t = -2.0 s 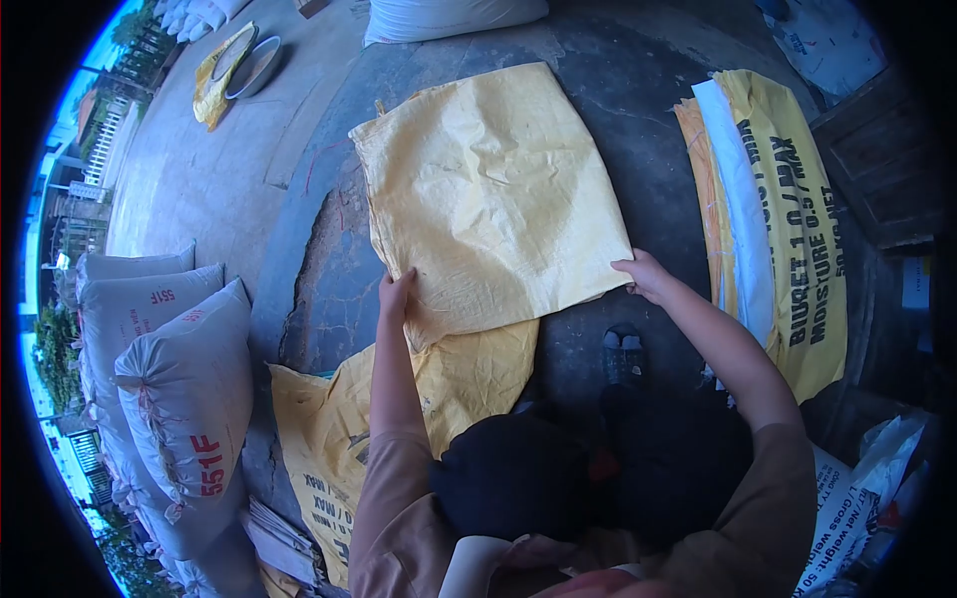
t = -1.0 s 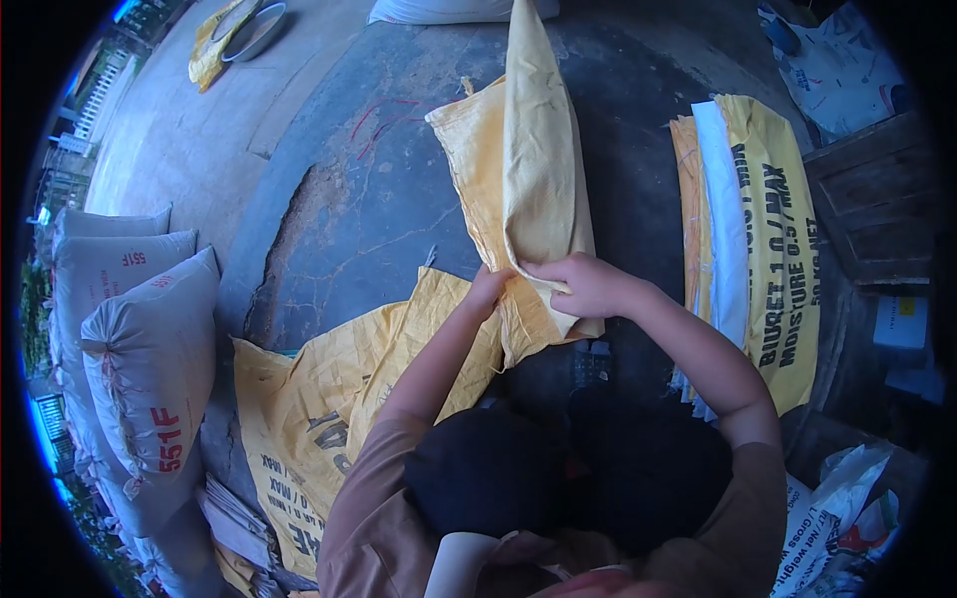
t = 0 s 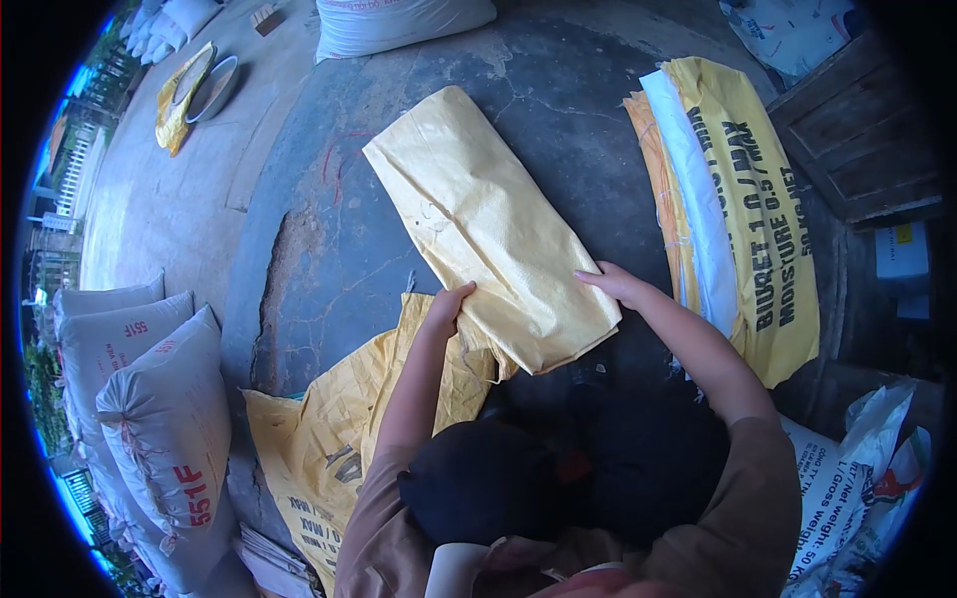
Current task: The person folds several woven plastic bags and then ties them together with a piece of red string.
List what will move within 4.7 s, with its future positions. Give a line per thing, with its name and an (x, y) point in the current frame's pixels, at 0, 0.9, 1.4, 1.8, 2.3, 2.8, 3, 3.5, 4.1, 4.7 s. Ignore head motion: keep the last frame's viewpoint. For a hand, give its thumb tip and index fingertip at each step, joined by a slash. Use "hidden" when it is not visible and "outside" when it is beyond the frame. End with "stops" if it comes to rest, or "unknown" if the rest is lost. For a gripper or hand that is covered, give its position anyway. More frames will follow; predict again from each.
pale yellow woven bag: (490, 229) (806, 216) (778, 235) (753, 201) stops
yellow printed woven bag: (381, 392) (381, 392) (381, 392) (381, 392) (336, 482) (321, 457) (366, 393) (396, 336) (410, 286) (436, 268)
left hand: (475, 283)/(476, 286) (846, 248)/(815, 221) (541, 272)/(516, 245) (470, 387)/(457, 363) (385, 378)/(381, 353) (508, 394)/(498, 332) (409, 336)/(366, 312) (400, 341)/(411, 340) (593, 332)/(598, 288) (485, 327)/(468, 288)
right hand: (576, 274)/(582, 272) (871, 287)/(870, 267) (796, 281)/(821, 246) unknown

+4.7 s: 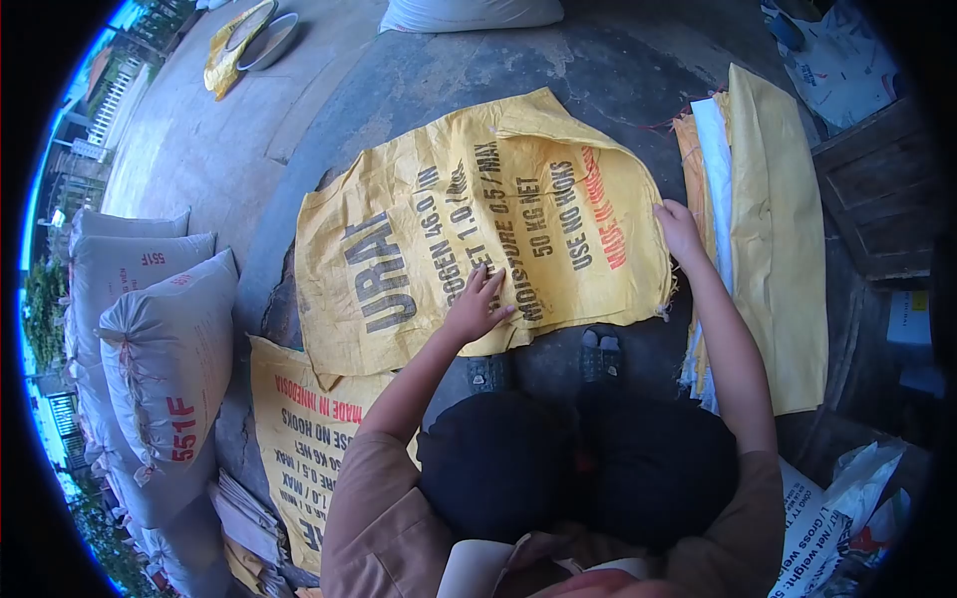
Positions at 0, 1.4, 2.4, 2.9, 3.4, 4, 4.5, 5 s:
yellow printed woven bag: (481, 236) (495, 236) (468, 213) (498, 223) (510, 214) (531, 205) (557, 204) (545, 200)
left hand: (511, 309)/(500, 269) (343, 339)/(331, 343) (390, 236)/(434, 229) (423, 264)/(419, 267) (407, 272)/(387, 276) (429, 242)/(435, 246) (469, 251)/(474, 253) (499, 271)/(508, 272)
right hand: (655, 205)/(654, 218) (783, 101)/(760, 102) (427, 240)/(425, 233) (633, 275)/(631, 266) (629, 284)/(650, 274) (644, 250)/(641, 234) (642, 209)/(643, 173) (527, 274)/(509, 232)

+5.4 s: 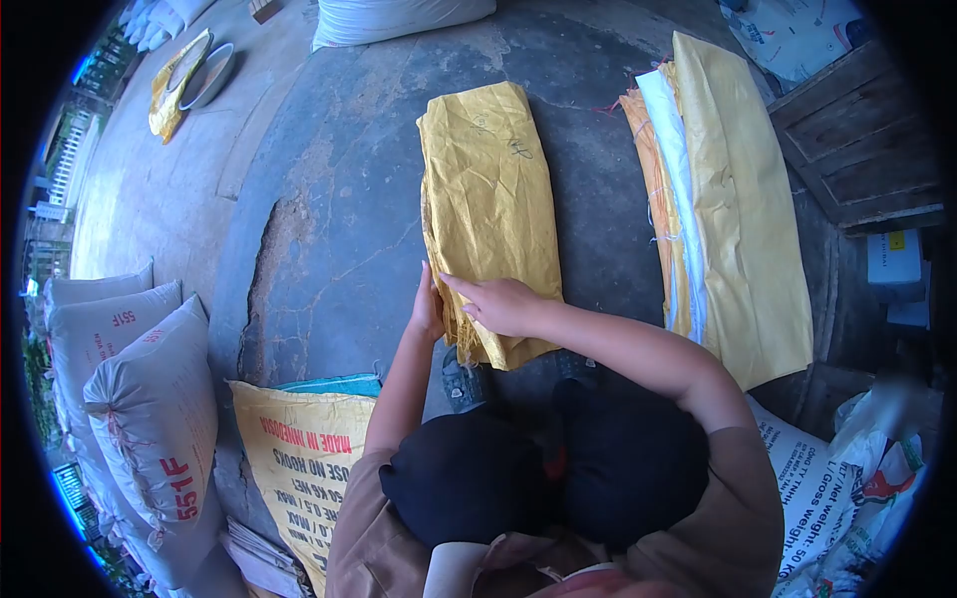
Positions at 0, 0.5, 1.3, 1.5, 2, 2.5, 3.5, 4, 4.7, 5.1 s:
yellow printed woven bag: (490, 221) (491, 222) (580, 108) (750, 65) (760, 220) (783, 242) (745, 226) stops
left hand: (428, 263)/(461, 267) (451, 274)/(457, 274) (495, 11)/(483, 14) unknown
right hand: (466, 312)/(446, 273) (558, 255)/(568, 246) (681, 67)/(659, 56) unknown

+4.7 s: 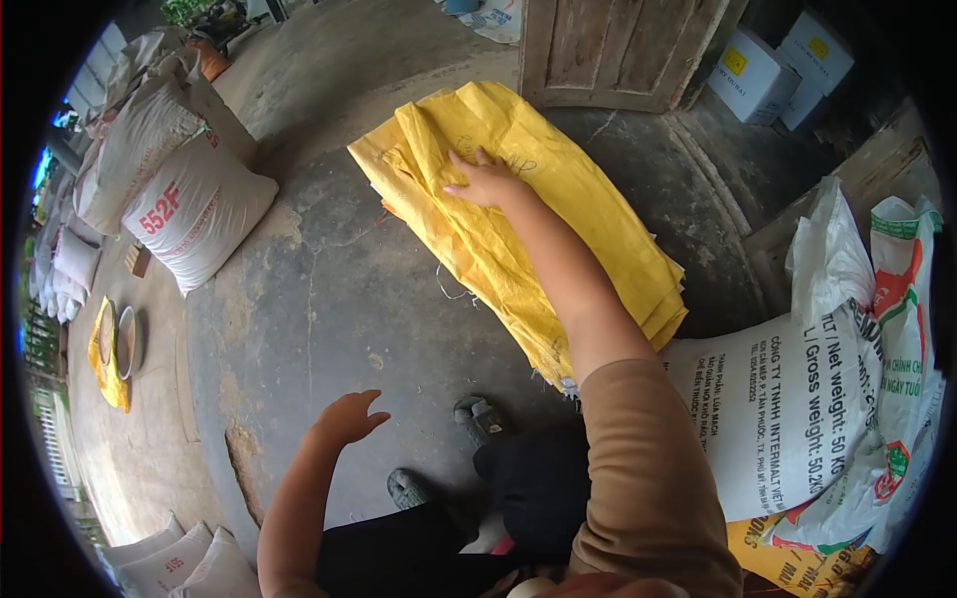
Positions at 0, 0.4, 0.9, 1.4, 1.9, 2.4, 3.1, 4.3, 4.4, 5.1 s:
yellow printed woven bag: outside outside outside outside outside outside (295, 488) (268, 483) (272, 467) (272, 466)
left hand: (386, 417)/(377, 394) (389, 420)/(381, 395) (291, 519)/(277, 511) (416, 584)/(390, 584) (406, 559)/(390, 548) (297, 553)/(287, 550) (280, 498)/(288, 480) (329, 544)/(330, 542) (324, 547)/(328, 545) (324, 538)/(329, 535)
right hand: (450, 191)/(454, 151) (451, 214)/(452, 179) (473, 288)/(476, 286) (411, 351)/(396, 333) (411, 389)/(407, 372) (386, 420)/(383, 403) (390, 256)/(394, 237) (442, 245)/(436, 223) (495, 262)/(493, 243) (400, 238)/(406, 224)

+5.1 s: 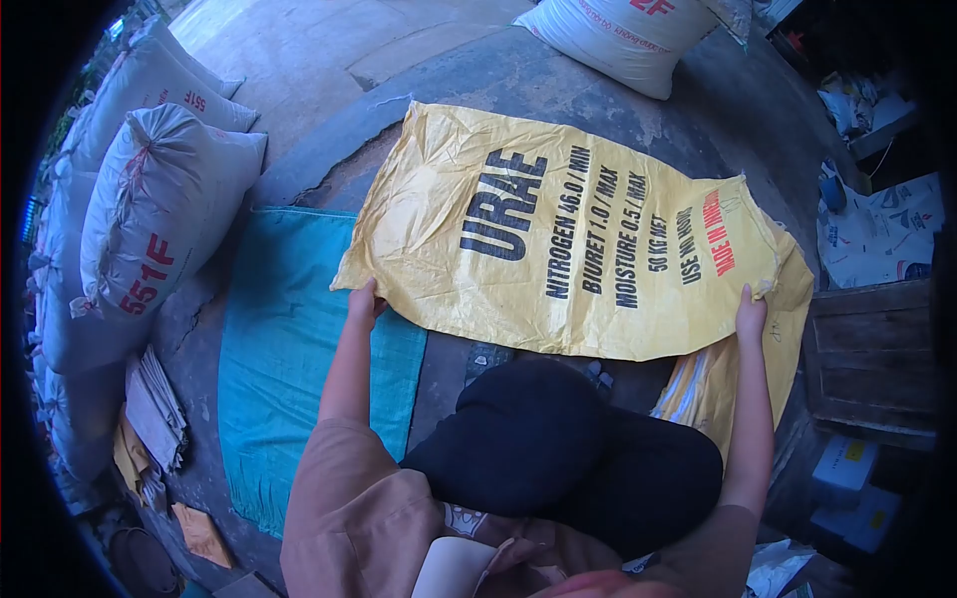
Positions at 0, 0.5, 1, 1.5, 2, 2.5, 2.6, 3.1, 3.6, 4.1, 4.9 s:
yellow printed woven bag: (576, 239) (491, 191) (425, 198) (439, 213) (472, 201) (592, 218) (595, 220) (608, 226) (595, 215) (584, 228) (634, 236)
left hand: (373, 276)/(376, 279) (390, 311)/(351, 289) (398, 335)/(356, 300) (357, 291)/(356, 295) (360, 262)/(359, 267) (467, 244)/(475, 239) (474, 230)/(478, 232) (516, 252)/(517, 246) (534, 238)/(549, 254) (534, 272)/(529, 268) (600, 209)/(601, 203)
right hand: (745, 284)/(748, 281) (487, 120)/(461, 102) (346, 254)/(344, 225) (548, 245)/(567, 230) (573, 222)/(575, 220) (681, 246)/(689, 239) (675, 260)/(683, 254) (680, 259)/(687, 246) (572, 244)/(575, 215) (622, 303)/(629, 292) (684, 249)/(689, 223)

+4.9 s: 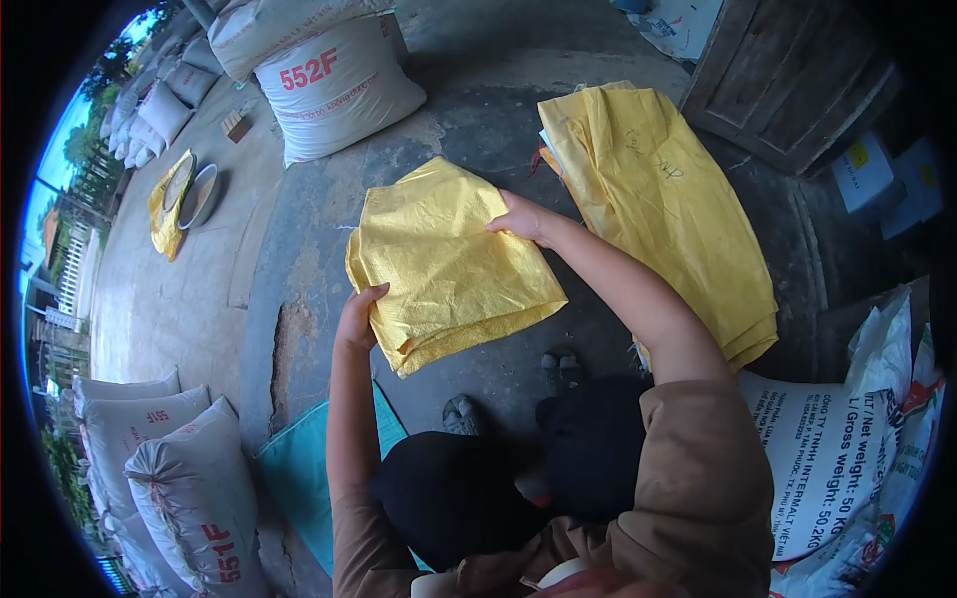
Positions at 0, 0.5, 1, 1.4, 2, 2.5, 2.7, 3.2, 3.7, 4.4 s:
yellow printed woven bag: (446, 262) (676, 178) (696, 230) (655, 185) stops
green woven bag: (311, 478) (311, 478) (311, 478) (311, 478) (311, 478) (331, 556) (328, 555) (329, 551) (275, 479) (308, 387)
left hand: (383, 288)/(391, 274) (662, 284)/(636, 228) (386, 343)/(382, 336) (395, 476)/(377, 473) (396, 444)/(384, 447) (389, 438)/(381, 440) (390, 424)/(379, 426) (387, 421)/(381, 421) (348, 299)/(345, 297) (500, 343)/(496, 338)
right hand: (486, 229)/(476, 200) (765, 168)/(753, 136) (717, 257)/(733, 228) (668, 290)/(680, 258) (677, 282)/(676, 240) (664, 287)/(665, 247) (666, 290)/(668, 250) (663, 284)/(661, 247) (492, 243)/(498, 212) (512, 256)/(511, 263)

